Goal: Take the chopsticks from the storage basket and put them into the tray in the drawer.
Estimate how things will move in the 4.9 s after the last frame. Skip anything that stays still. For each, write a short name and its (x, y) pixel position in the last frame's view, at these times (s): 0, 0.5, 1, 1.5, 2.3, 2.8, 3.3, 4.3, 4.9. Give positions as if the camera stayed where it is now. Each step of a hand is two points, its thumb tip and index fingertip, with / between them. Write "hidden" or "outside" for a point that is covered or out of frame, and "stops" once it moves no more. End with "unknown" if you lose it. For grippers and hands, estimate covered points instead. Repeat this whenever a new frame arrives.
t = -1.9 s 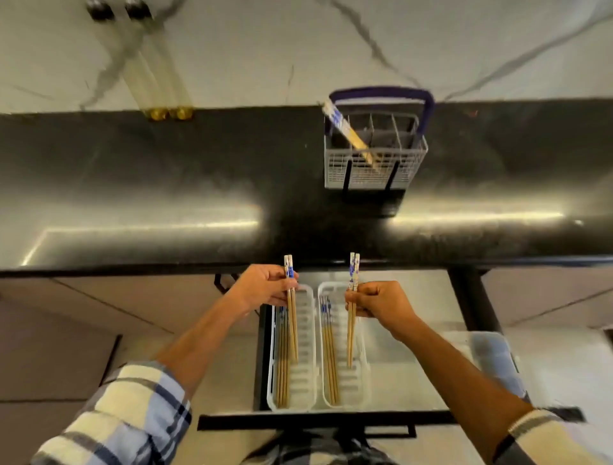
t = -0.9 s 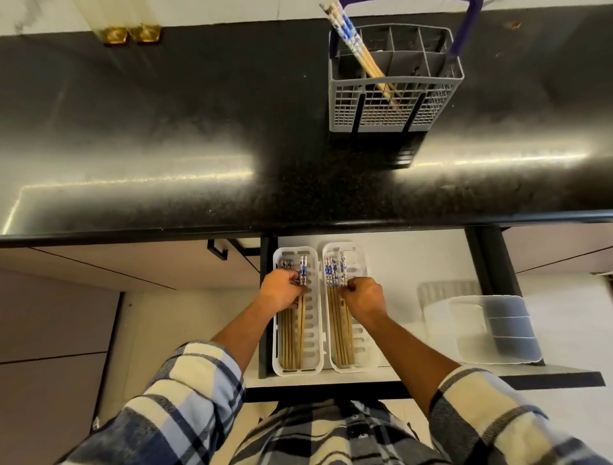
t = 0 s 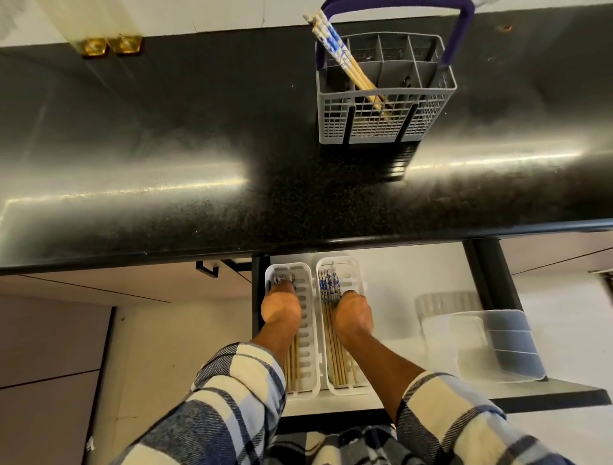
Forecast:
pair of wooden chopsticks with blue-white tops: (349, 66) (349, 66) (349, 66) (349, 66) (349, 66) (353, 70) (340, 30) (286, 181) (298, 310)
pair of wooden chopsticks with blue-white tops: (352, 63) (352, 63) (352, 63) (352, 63) (352, 63) (361, 57) (383, 22) (368, 183) (355, 304)
left hand: (284, 300)/(283, 295) (288, 310)/(288, 305) (302, 307)/(299, 303) (307, 248)/(300, 225) (345, 46)/(319, 44) (337, 46)/(345, 40) outside (277, 108)/(286, 104) (298, 274)/(304, 267)
right hand: (340, 303)/(344, 305) (338, 309)/(341, 304) (334, 302)/(337, 296) (327, 261)/(332, 240) (356, 41)/(353, 58) (355, 54)/(347, 63) outside/(361, 5) (361, 147)/(359, 152) (348, 283)/(347, 285)

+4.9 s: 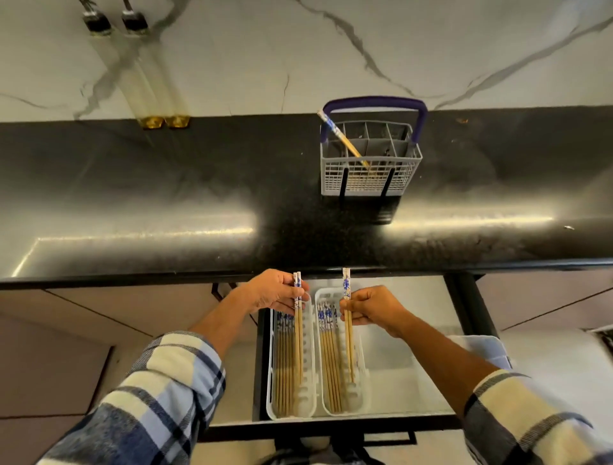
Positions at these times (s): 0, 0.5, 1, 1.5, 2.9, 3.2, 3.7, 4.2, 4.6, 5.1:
pair of wooden chopsticks with blue-white tops: (299, 328) (298, 354) (298, 354) (298, 358) (296, 361) (296, 361) hidden hidden hidden hidden
pair of wooden chopsticks with blue-white tops: (349, 324) (345, 349) (345, 349) (344, 352) (346, 354) (347, 354) hidden hidden hidden hidden
left hand: (300, 294)/(305, 291) (300, 321)/(306, 317) (302, 332)/(301, 323) (298, 322)/(292, 327) (301, 343)/(302, 348) (304, 344)/(298, 339) (333, 266)/(317, 273) (337, 147)/(318, 119) (346, 109)/(311, 59) (337, 121)/(308, 86)
right hand: (343, 305)/(342, 307) (336, 330)/(337, 334) (341, 324)/(346, 327) (341, 323)/(345, 326) (338, 336)/(340, 332) (336, 336)/(336, 329) (333, 275)/(337, 278) (345, 180)/(350, 162) (357, 119)/(375, 77) (355, 128)/(367, 96)

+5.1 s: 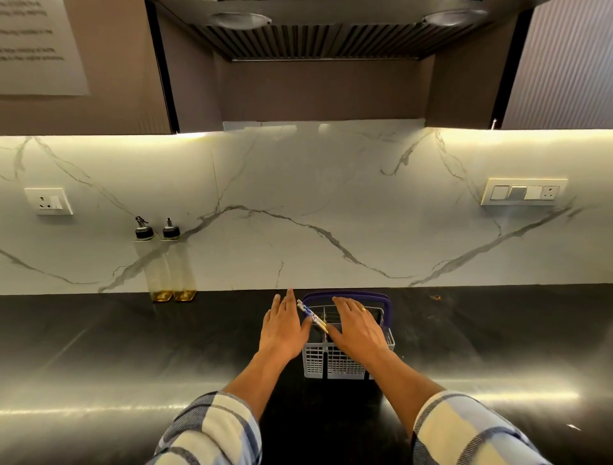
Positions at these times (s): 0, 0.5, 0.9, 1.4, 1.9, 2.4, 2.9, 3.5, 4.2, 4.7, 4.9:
single wooden chopstick with blue-white top: (322, 326) (322, 326) (322, 327) (323, 326) (323, 281) (307, 285) (293, 380) (278, 418) outside outside outside
single wooden chopstick with blue-white top: (324, 325) (324, 325) (324, 326) (326, 325) (326, 280) (312, 285) (315, 384) (332, 417) outside outside outside
left hand: (311, 316)/(288, 287) (316, 321)/(314, 327) (323, 331)/(327, 336) (325, 327)/(327, 326) (321, 277)/(320, 271) (309, 273)/(308, 268) (294, 360)/(298, 358) (280, 401)/(285, 398) outside outside outside
right hand: (326, 323)/(336, 295) (330, 332)/(330, 335) (330, 332)/(325, 333) (331, 329)/(325, 332) (326, 280)/(320, 277) (310, 283)/(305, 282) (312, 376)/(309, 377) (332, 407)/(328, 407) outside outside outside

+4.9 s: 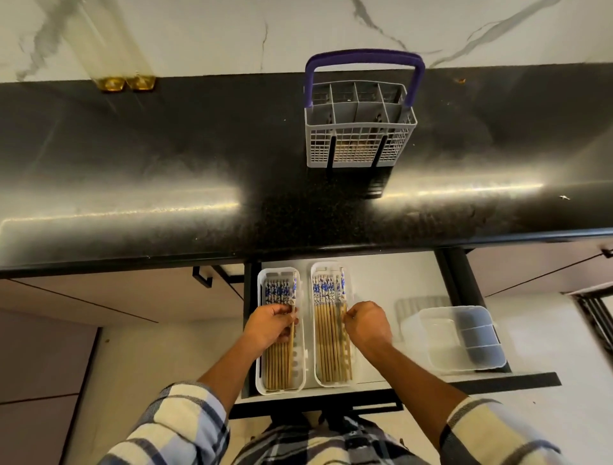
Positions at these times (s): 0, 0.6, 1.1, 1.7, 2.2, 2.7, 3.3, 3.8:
left hand: (293, 317)/(295, 313) (297, 318)/(294, 318) (291, 311)/(290, 318) (288, 311)/(285, 313) (285, 310)/(281, 310) (284, 312)/(282, 312) (297, 318)/(291, 310) (254, 376)/(226, 343)
right hand: (347, 316)/(347, 323) (347, 314)/(351, 310) (346, 314)/(350, 311) (330, 325)/(333, 323) (329, 319)/(329, 321) (329, 322)/(329, 323) (328, 330)/(325, 314) (411, 369)/(425, 335)

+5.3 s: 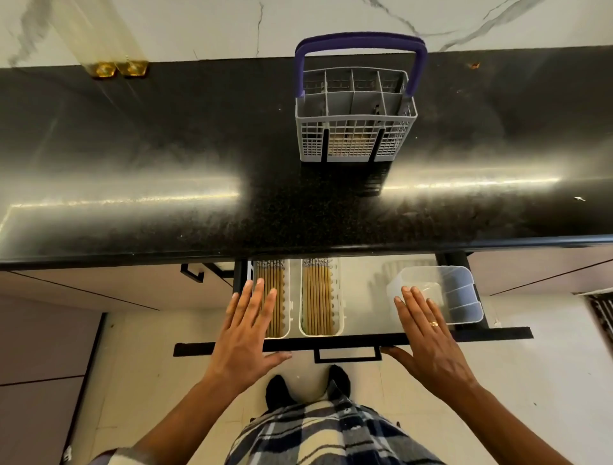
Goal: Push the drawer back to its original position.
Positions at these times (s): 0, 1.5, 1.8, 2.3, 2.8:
kitchen drawer with black front and handle: (359, 302) (338, 263) stops
left hand: (292, 352)/(269, 287) (274, 262)/(276, 215) (272, 261)/(276, 215) (269, 253)/(276, 216) (295, 258)/(277, 220)
right hand: (384, 341)/(398, 297) (379, 255)/(378, 211) (382, 250)/(379, 211) (383, 250)/(379, 212) (359, 258)/(376, 213)

